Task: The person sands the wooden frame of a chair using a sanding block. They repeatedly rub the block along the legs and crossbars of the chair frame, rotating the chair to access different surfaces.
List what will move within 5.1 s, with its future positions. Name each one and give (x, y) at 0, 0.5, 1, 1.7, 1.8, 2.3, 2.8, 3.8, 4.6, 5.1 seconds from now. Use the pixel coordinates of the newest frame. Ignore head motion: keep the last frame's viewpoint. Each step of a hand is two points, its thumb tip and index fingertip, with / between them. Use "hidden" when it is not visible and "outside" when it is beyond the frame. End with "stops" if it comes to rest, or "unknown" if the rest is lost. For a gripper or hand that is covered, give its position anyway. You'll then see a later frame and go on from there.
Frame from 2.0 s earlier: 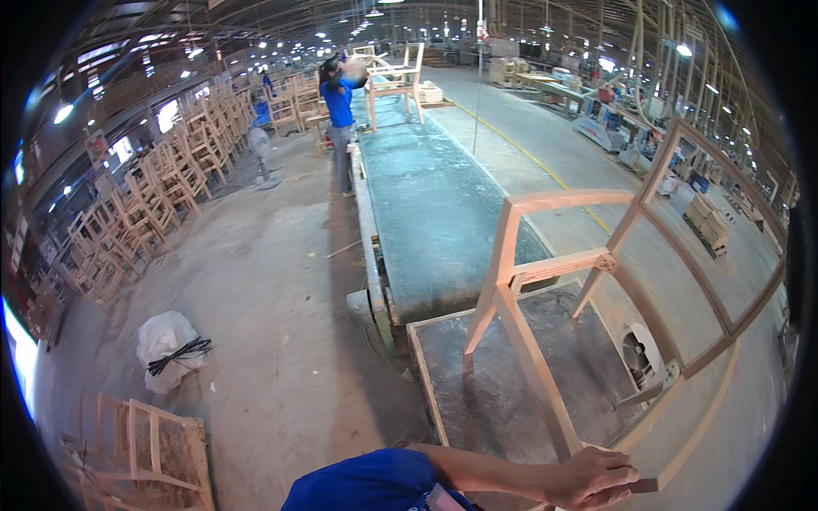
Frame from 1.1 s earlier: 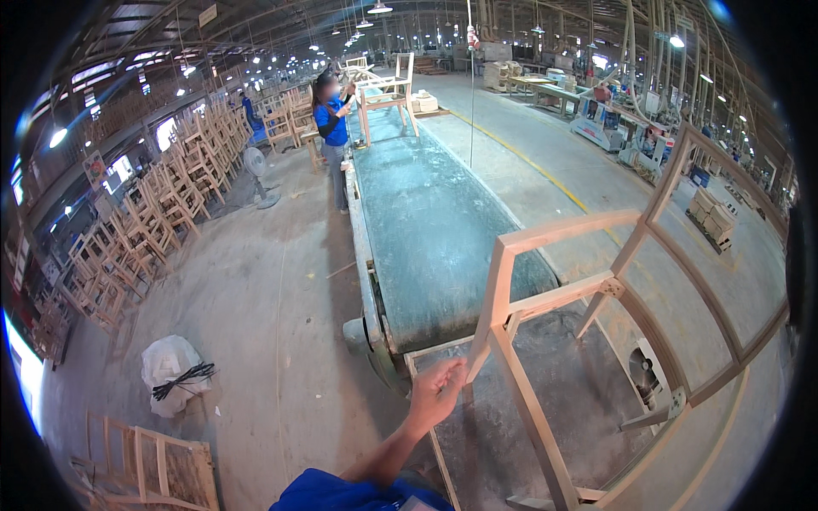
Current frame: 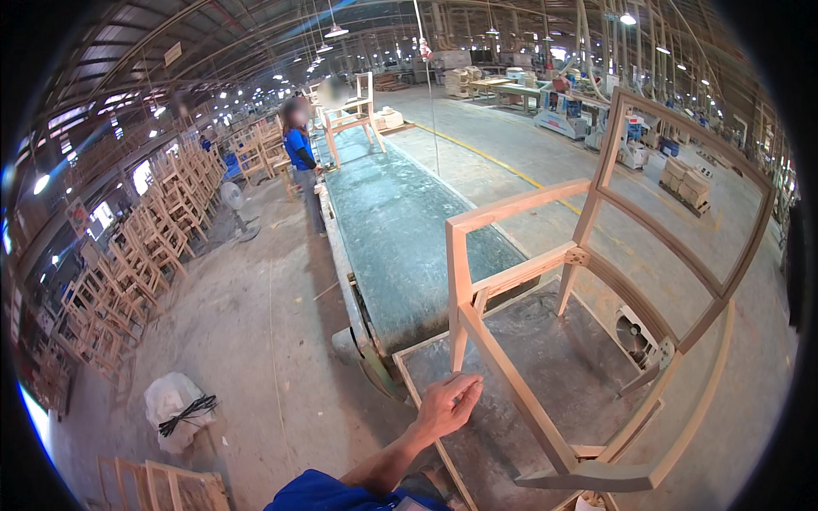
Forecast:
left hand: (480, 386)/(480, 378) (442, 342)/(438, 328) (462, 201)/(476, 212) (522, 216)/(523, 202) (510, 223)/(513, 205) (540, 210)/(559, 196) (569, 204)/(570, 201) (502, 218)/(498, 220) (546, 185)/(536, 193) (512, 189)/(524, 178)
right hand: (562, 487)/(552, 488) (656, 480)/(656, 458) (683, 463)/(683, 448) (698, 398)/(714, 390) (688, 436)/(712, 419) (709, 411)/(728, 396) (717, 353)/(736, 338) (722, 348)/(722, 364) (724, 344)/(719, 358) outside

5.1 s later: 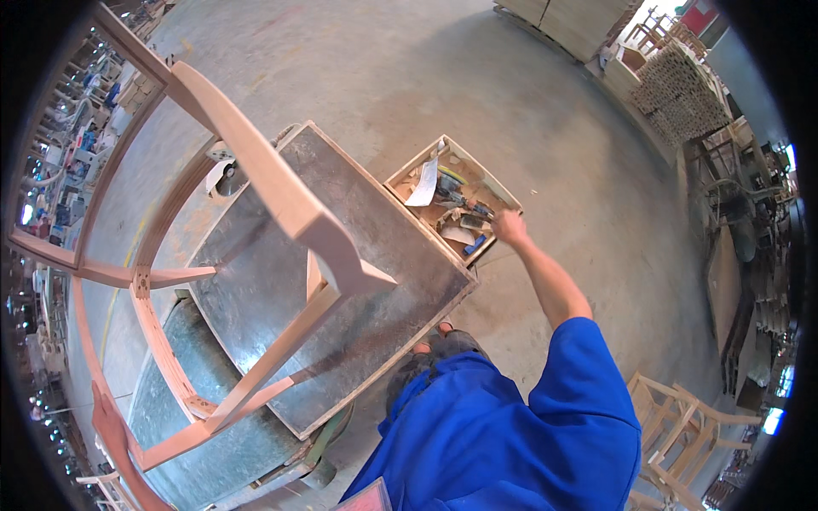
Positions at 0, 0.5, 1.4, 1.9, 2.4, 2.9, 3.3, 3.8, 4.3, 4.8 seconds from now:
small grey-white sandpaper piece: hidden hidden outside (89, 451) (76, 320) (79, 351) (78, 340) (90, 459) (77, 295) (98, 357)
left hand: (97, 375)/(86, 357) (124, 390)/(97, 358) (199, 497)/(179, 484) (139, 431)/(131, 413) (94, 311)/(93, 291) (107, 348)/(105, 330) (104, 338)/(103, 323) (131, 436)/(124, 415) (81, 292)/(87, 278) (105, 358)/(106, 341)
right hand: (492, 221)/(492, 222) (465, 244)/(468, 241) (229, 446)/(206, 431) (244, 407)/(222, 387) (246, 411)/(227, 388) (244, 411)/(228, 386) (244, 410)/(230, 388) (241, 405)/(235, 387) (248, 403)/(242, 383) (246, 395)/(235, 377)

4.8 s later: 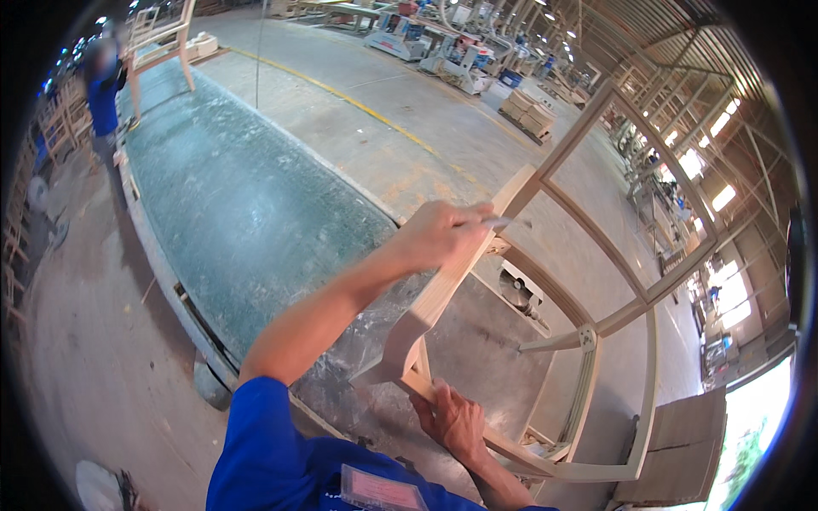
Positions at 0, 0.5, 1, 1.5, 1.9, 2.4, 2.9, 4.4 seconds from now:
small grey-white sandpaper piece: (493, 224) (396, 273) (451, 278) (311, 404) (394, 454) (446, 452) (466, 460) (466, 460)
left hand: (480, 225)/(486, 222) (388, 302)/(391, 274) (428, 341)/(418, 316) (319, 405)/(319, 398) (377, 443)/(376, 433) (410, 431)/(400, 419) (391, 311)/(328, 274) (473, 255)/(439, 234)
right hand: (416, 400)/(438, 387) (427, 392)/(444, 378) (434, 390)/(441, 379) (446, 415)/(451, 389) (487, 449)/(498, 424) (500, 489)/(498, 480) (585, 406)/(586, 389) (578, 373)/(576, 366)

